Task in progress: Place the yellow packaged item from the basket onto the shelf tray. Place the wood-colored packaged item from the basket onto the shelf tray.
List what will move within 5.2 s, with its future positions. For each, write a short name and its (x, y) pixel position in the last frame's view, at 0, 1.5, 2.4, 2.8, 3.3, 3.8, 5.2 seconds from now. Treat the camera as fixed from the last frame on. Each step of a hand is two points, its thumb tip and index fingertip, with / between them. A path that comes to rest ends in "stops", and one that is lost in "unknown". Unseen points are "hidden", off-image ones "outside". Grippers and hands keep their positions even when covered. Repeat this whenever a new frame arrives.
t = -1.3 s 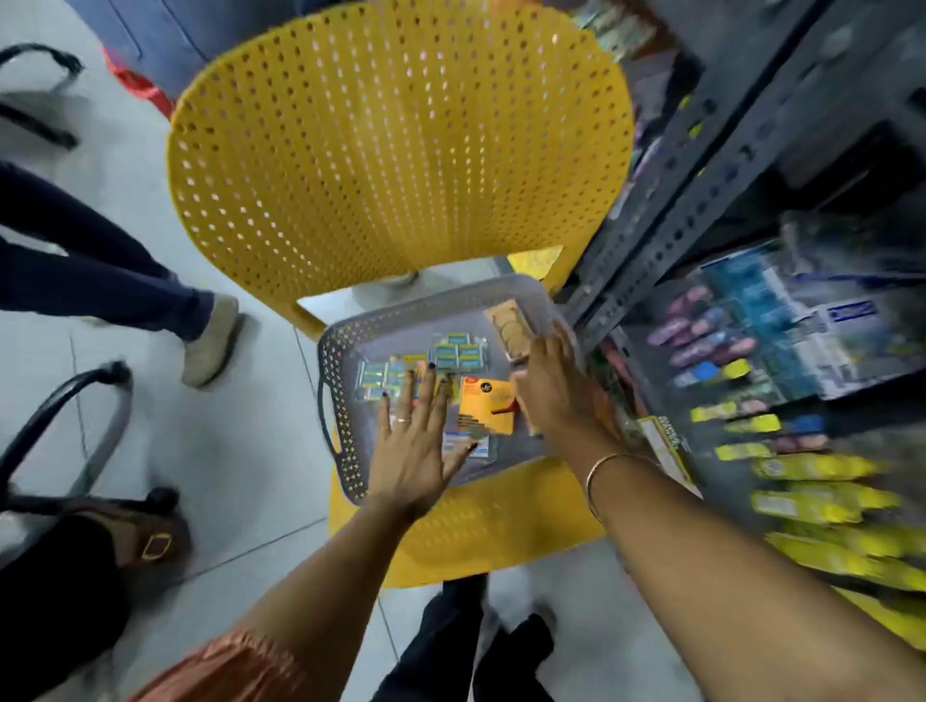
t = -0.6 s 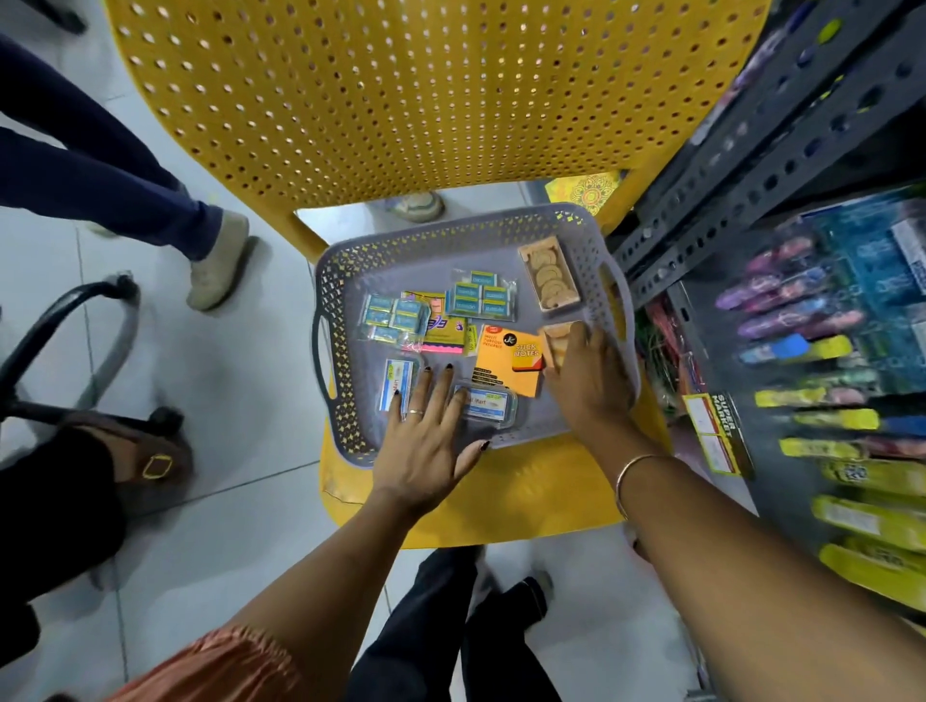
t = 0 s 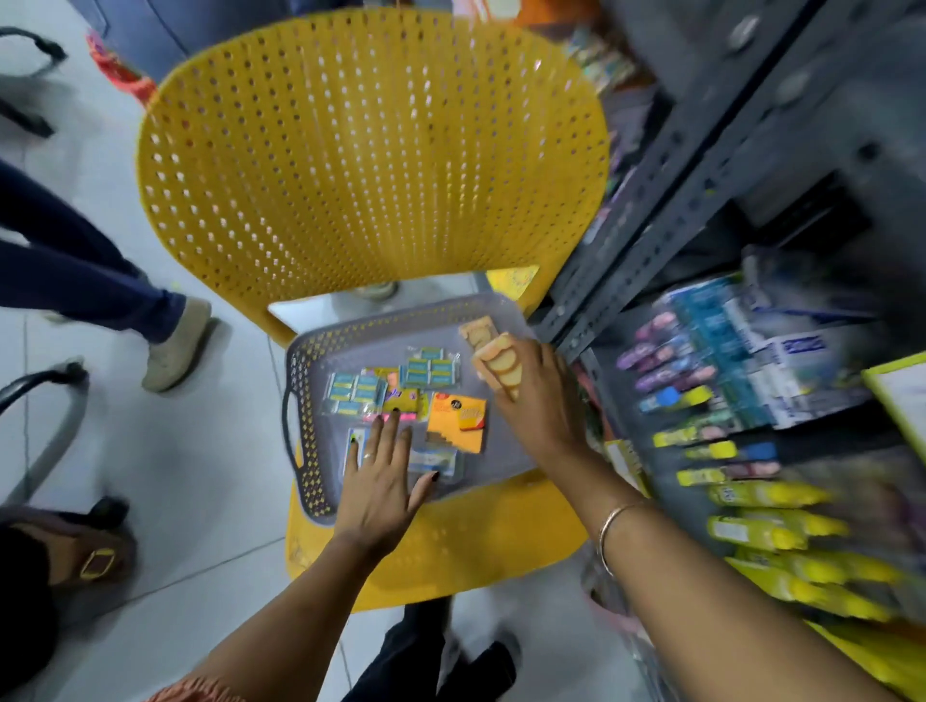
yellow biscuit-pattern pack: (503, 365) outside outside stops
wood-colored biscuit-pattern pack: (479, 333) (479, 333) (479, 333) (479, 333) (479, 333) (465, 344) outside
left hand: (435, 459)/(406, 429) outside outside (445, 381)/(403, 319) (425, 491)/(402, 449) (427, 495)/(405, 462) unknown
right hand: (502, 383)/(516, 340) outside unknown

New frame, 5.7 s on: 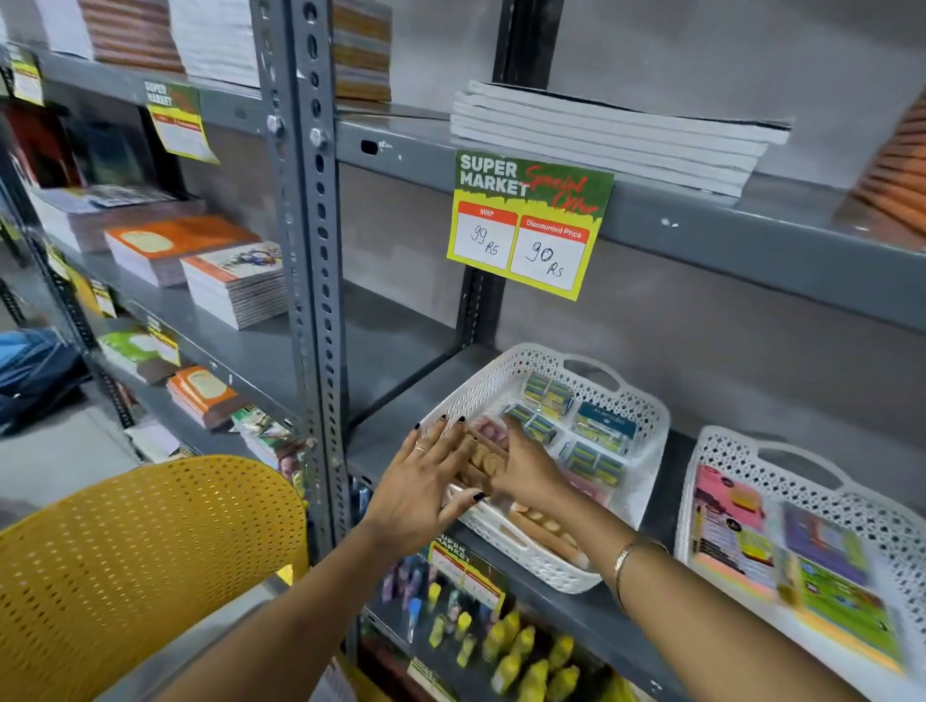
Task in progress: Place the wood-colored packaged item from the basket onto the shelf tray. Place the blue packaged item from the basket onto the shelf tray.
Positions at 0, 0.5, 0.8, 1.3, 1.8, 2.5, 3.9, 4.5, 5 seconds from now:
left hand: (485, 485)/(475, 432) (485, 484)/(473, 438) (413, 486)/(386, 430) outside outside outside outside outside outside
right hand: (492, 486)/(505, 408) (494, 499)/(509, 402) (469, 432)/(480, 363) (239, 682)/(229, 646) outside outside outside outside outside

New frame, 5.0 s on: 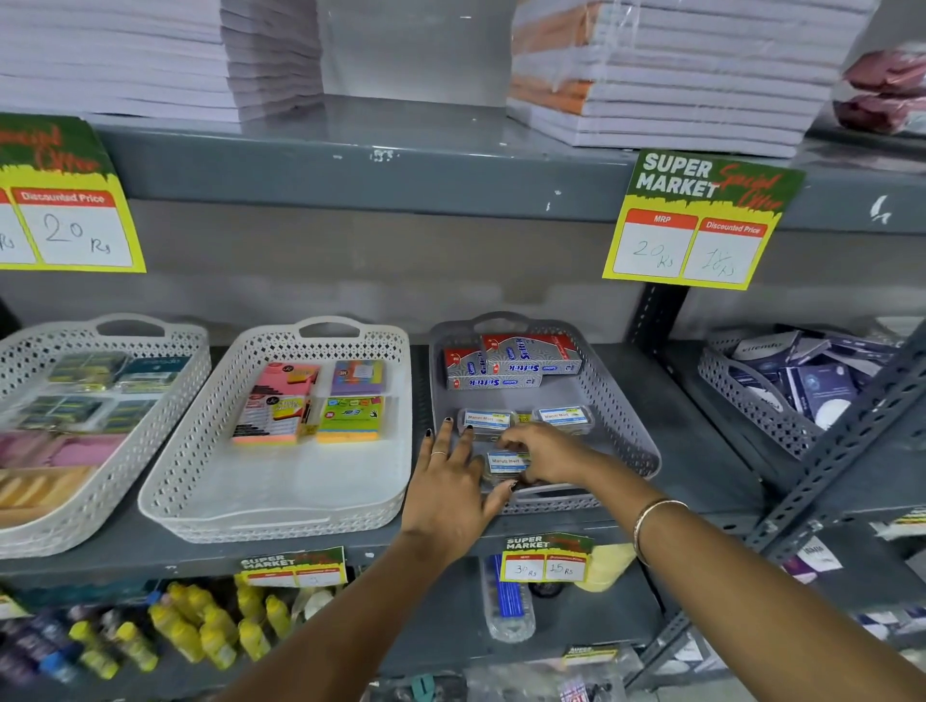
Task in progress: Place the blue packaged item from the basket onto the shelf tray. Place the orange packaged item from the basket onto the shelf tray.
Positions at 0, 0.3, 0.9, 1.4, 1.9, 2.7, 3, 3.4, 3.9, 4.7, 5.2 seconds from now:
orange sticky-note pack: outside outside outside outside outside outside outside outside outside (256, 448) (255, 480)
left hand: (512, 479)/(486, 441) (512, 479)/(487, 440) (513, 476)/(485, 439) (518, 477)/(486, 427) (287, 496)/(268, 464) outside outside outside outside (204, 475)/(206, 427) (233, 494)/(233, 469)
right hand: (524, 477)/(503, 449) (518, 475)/(497, 445) (500, 436)/(499, 396) (500, 424)/(495, 385) (285, 356)/(272, 343) outside outside outside outside (266, 492)/(287, 422) (251, 516)/(272, 454)

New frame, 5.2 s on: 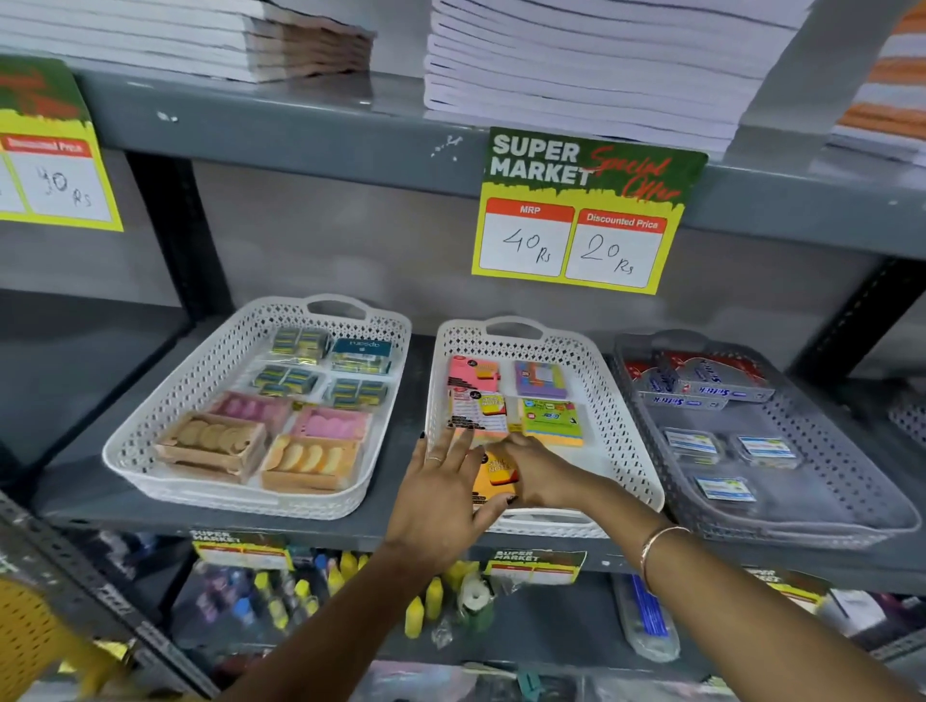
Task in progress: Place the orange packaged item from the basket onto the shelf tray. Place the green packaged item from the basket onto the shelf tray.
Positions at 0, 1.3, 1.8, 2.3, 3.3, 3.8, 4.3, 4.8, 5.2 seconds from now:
green eraser pack: outside outside outside outside outside (339, 362) (338, 390) (343, 393) (341, 398)
left hand: (503, 489)/(474, 461) outside outside outside (74, 609)/(31, 570) (286, 456)/(269, 402) (293, 477)/(272, 445) (293, 479)/(270, 451) (254, 486)/(215, 432)
right hand: (487, 509)/(482, 448) outside outside outside (58, 457)/(81, 409) (352, 381)/(367, 357) (358, 409)/(360, 385) (370, 411)/(358, 374) (227, 354)/(223, 340)

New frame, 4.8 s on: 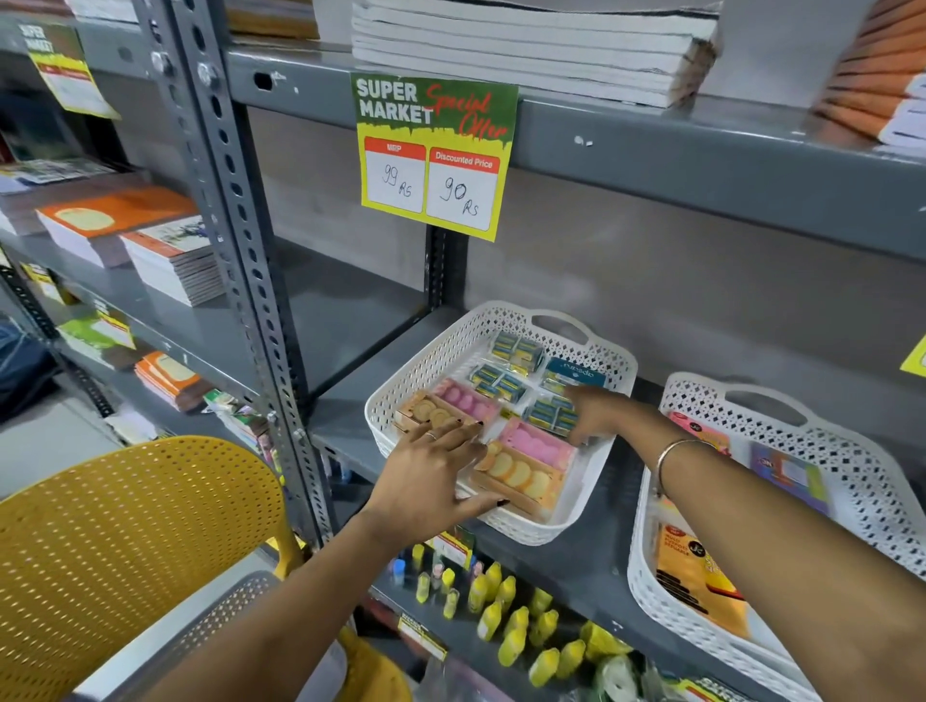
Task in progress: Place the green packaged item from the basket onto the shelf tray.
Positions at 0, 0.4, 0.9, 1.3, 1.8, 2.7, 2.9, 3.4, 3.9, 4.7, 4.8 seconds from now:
green eraser pack: outside outside outside outside outside outside (132, 655) (272, 379) (510, 349) (488, 371) (488, 371)
left hand: (505, 491)/(482, 451) (474, 485)/(449, 420) outside outside outside outside outside (292, 527)/(275, 492) (481, 459)/(466, 433) stops
right hand: (573, 443)/(566, 399) (473, 351)/(470, 336) (204, 559)/(202, 555) outside outside outside/(140, 678) (156, 665)/(145, 610) (277, 414)/(297, 369) (502, 375)/(525, 350) (491, 389)/(495, 357) (493, 391)/(494, 357)

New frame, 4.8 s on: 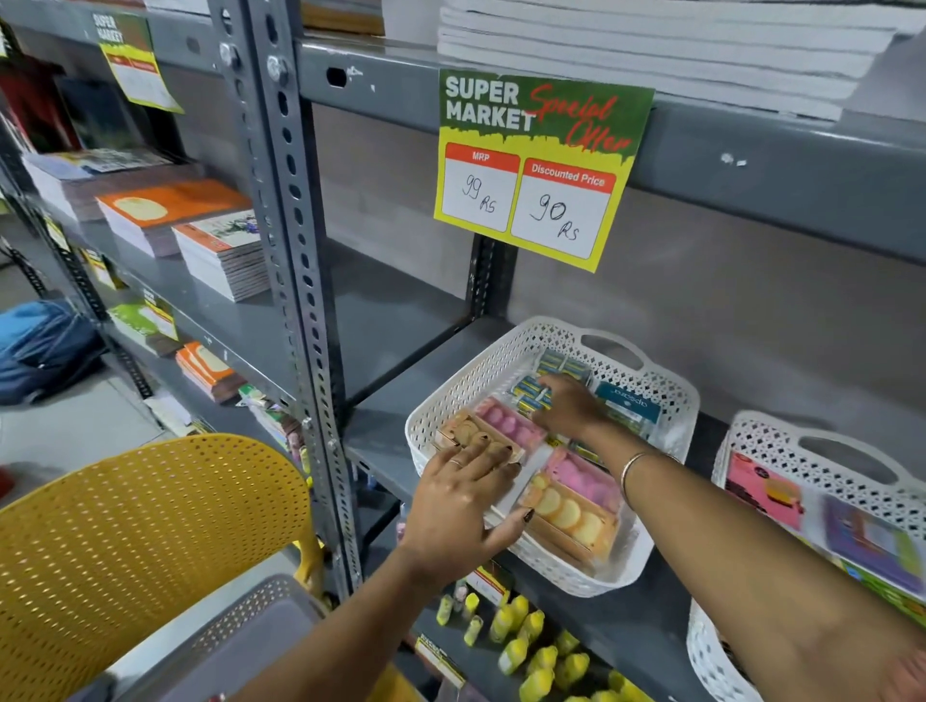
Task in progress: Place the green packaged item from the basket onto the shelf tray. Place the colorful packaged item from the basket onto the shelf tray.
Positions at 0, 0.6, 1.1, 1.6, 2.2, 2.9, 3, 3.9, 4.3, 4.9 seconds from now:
yellow and pink sticky-note pack: outside outside outside outside (187, 698) (312, 441) (456, 432) outside outside outside
left hand: (524, 502)/(515, 469) (527, 499)/(518, 455) (256, 689)/(228, 647) outside outside (338, 645)/(325, 608) (416, 628)/(404, 581) outside/(781, 684) outside/(840, 650) outside/(830, 648)
right hand: (538, 416)/(540, 378) (529, 383)/(536, 353) (222, 493)/(207, 470) outside outside/(197, 655) (342, 472)/(371, 408) (454, 461)/(478, 393) outside/(907, 666) outside/(895, 673) outside/(898, 681)

